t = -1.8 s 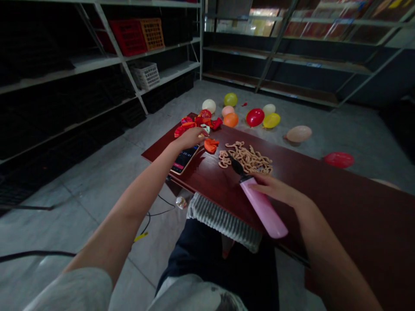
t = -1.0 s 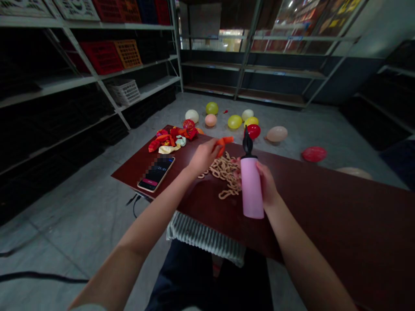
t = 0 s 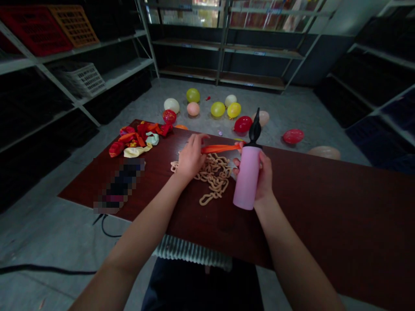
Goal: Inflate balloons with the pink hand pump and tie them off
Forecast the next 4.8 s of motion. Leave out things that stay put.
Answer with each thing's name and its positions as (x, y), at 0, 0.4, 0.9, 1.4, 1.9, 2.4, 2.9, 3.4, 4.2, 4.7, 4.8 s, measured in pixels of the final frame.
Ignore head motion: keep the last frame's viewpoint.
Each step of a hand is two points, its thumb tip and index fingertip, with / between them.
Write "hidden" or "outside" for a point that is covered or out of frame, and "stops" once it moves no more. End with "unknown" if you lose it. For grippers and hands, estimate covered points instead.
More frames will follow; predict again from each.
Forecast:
pink hand pump: (248, 170) (246, 174) (240, 181) (232, 183) (229, 190) (229, 195) (231, 194) (211, 192) (204, 169) (242, 163) (243, 164)
orange balloon: (220, 149) (233, 148) (209, 147) (206, 145) (191, 140) (184, 133) (192, 134) (208, 132) (278, 160) (308, 172) (308, 171)
left hand: (202, 151)/(208, 140) (228, 160)/(233, 163) (226, 150)/(234, 146) (212, 140)/(222, 141) (192, 134)/(198, 132) (189, 131)/(189, 122) (202, 134)/(203, 129) (216, 132)/(219, 141) (259, 166)/(261, 141) (231, 171)/(234, 154) (231, 169)/(235, 153)
right hand: (260, 151)/(244, 145) (258, 154)/(237, 145) (250, 162)/(226, 160) (238, 164)/(219, 167) (228, 167)/(212, 168) (219, 172)/(206, 171) (222, 168)/(209, 171) (226, 160)/(220, 157) (277, 143)/(258, 151) (309, 148)/(298, 161) (310, 149)/(297, 169)

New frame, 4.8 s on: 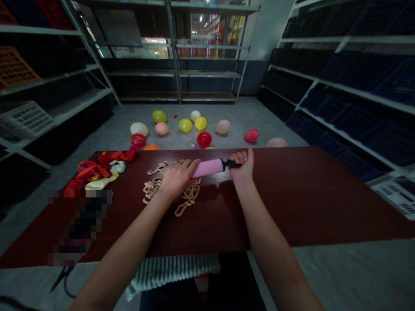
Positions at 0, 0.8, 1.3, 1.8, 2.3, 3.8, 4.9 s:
pink hand pump: (207, 168) (187, 163) (198, 167) (207, 167) (197, 163) (203, 164) (188, 165)
orange balloon: (252, 161) (269, 153) (253, 142) (258, 144) (277, 149) (261, 151) (265, 152)
left hand: (199, 175)/(199, 161) (156, 152)/(171, 159) (185, 162)/(187, 164) (200, 178)/(198, 163) (184, 163)/(179, 159) (197, 172)/(189, 161) (158, 157)/(162, 149)
right hand: (249, 144)/(246, 161) (263, 134)/(261, 152) (240, 137)/(239, 155) (248, 136)/(247, 155) (266, 140)/(265, 153) (247, 142)/(247, 157) (248, 141)/(246, 158)

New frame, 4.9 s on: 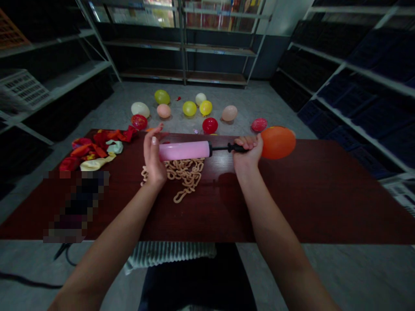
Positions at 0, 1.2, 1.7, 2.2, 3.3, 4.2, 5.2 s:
pink hand pump: (189, 150) (165, 148) (168, 152) (196, 154) (173, 147) (199, 152) (160, 148)
orange balloon: (278, 143) (273, 150) (273, 151) (270, 151) (288, 155) (275, 153) (276, 157)
left hand: (155, 138)/(161, 130) (137, 137)/(135, 134) (128, 136)/(138, 145) (175, 141)/(175, 146) (137, 128)/(145, 135) (188, 146)/(181, 144) (115, 133)/(132, 134)
right hand: (259, 128)/(254, 147) (253, 138)/(249, 151) (253, 139)/(248, 154) (249, 139)/(244, 155) (268, 141)/(262, 155) (254, 140)/(248, 154) (255, 143)/(250, 156)

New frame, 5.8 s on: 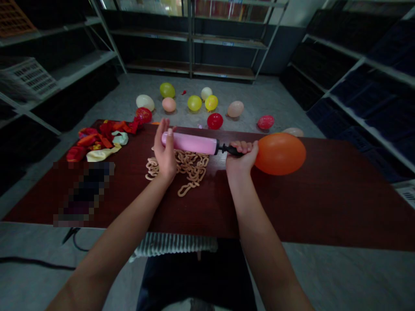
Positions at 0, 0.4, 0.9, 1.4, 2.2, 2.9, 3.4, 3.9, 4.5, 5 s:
pink hand pump: (195, 144) (200, 147) (183, 145) (169, 142) (202, 148) (185, 146) (163, 143) (168, 142) (201, 148) (191, 146)
orange balloon: (279, 154) (276, 154) (283, 155) (290, 157) (280, 155) (286, 153) (292, 155) (285, 154) (284, 151) (287, 152)
left hand: (170, 132)/(168, 120) (179, 133)/(181, 137) (148, 128)/(159, 134) (121, 126)/(139, 120) (183, 139)/(175, 117) (151, 129)/(164, 135) (106, 126)/(132, 129) (114, 134)/(111, 110) (182, 135)/(180, 127) (161, 130)/(170, 137)
right hand: (255, 140)/(250, 153) (254, 140)/(249, 152) (260, 140)/(253, 153) (267, 142)/(260, 154) (255, 141)/(249, 154) (260, 137)/(252, 152) (268, 139)/(260, 154) (262, 138)/(254, 154) stops

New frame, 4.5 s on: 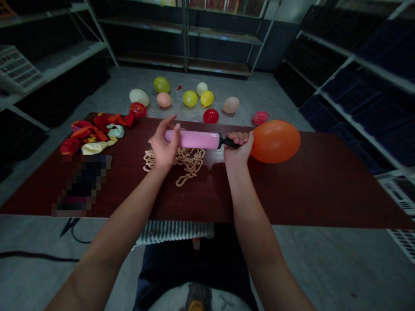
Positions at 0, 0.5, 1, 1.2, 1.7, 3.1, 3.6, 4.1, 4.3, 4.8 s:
pink hand pump: (198, 139) (187, 138) (170, 135) (176, 135) (206, 139) (166, 135) (199, 139) (201, 142) (199, 142) (178, 137)
orange balloon: (276, 142) (279, 143) (289, 149) (292, 149) (293, 141) (290, 146) (287, 142) (282, 141) (286, 139) (297, 147)
left hand: (179, 126)/(177, 118) (158, 122)/(167, 128) (126, 115)/(146, 123) (132, 119)/(153, 123) (182, 136)/(176, 108) (118, 113)/(139, 111) (170, 133)/(156, 97) (186, 130)/(186, 119) (178, 129)/(183, 135) (147, 123)/(157, 129)
right hand: (252, 129)/(246, 143) (254, 129)/(247, 143) (266, 134)/(261, 146) (270, 134)/(266, 146) (265, 128)/(260, 144) (267, 132)/(261, 146) (260, 128)/(254, 145) (257, 127)/(251, 144) (258, 125)/(250, 144) (268, 131)/(260, 146)

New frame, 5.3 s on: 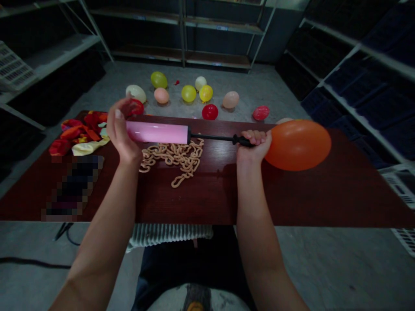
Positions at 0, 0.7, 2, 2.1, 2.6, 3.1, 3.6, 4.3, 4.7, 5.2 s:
pink hand pump: (165, 133) (196, 140) (170, 135) (171, 135) (199, 139) (188, 138) (159, 134) (191, 139) (196, 141) (190, 139)
orange balloon: (298, 145) (285, 138) (302, 144) (298, 143) (290, 134) (298, 139) (299, 141) (292, 139) (287, 138) (299, 137)
left hand: (118, 112)/(129, 103) (178, 127)/(176, 112) (122, 113)/(149, 116) (125, 114)/(152, 117) (186, 136)/(179, 118) (166, 122)/(167, 126) (109, 112)/(127, 118) (159, 123)/(163, 107) (177, 127)/(176, 117) (161, 123)/(169, 128)
right hand: (269, 128)/(262, 145) (257, 124)/(248, 142) (270, 127)/(260, 143) (269, 126)/(259, 143) (261, 120)/(252, 142) (262, 125)/(255, 142) (268, 127)/(261, 143) (261, 123)/(252, 143) (255, 125)/(248, 142) (258, 125)/(250, 142)

